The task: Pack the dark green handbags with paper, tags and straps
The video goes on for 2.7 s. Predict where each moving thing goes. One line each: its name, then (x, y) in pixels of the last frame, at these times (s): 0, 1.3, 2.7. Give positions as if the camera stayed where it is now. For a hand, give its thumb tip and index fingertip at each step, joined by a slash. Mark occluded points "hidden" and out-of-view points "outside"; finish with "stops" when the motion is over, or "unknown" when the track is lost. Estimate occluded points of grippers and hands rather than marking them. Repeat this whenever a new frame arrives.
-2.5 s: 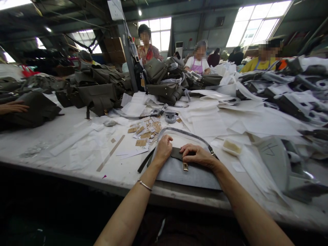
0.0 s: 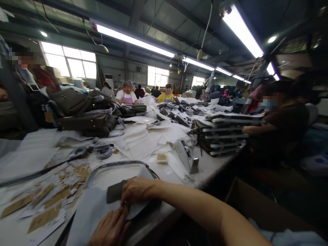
right hand: (126, 204)/(123, 206) (124, 200)/(124, 201) (185, 174)/(186, 172)

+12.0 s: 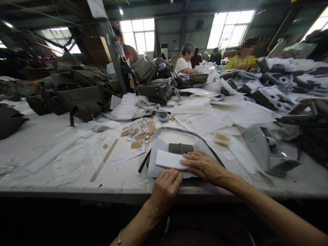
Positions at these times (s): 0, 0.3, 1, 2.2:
left hand: (180, 180)/(185, 174) (183, 171)/(184, 159) (182, 175)/(186, 162) (182, 178)/(184, 164)
right hand: (189, 170)/(181, 163) (190, 171)/(181, 161) (192, 178)/(187, 160) (195, 177)/(186, 162)

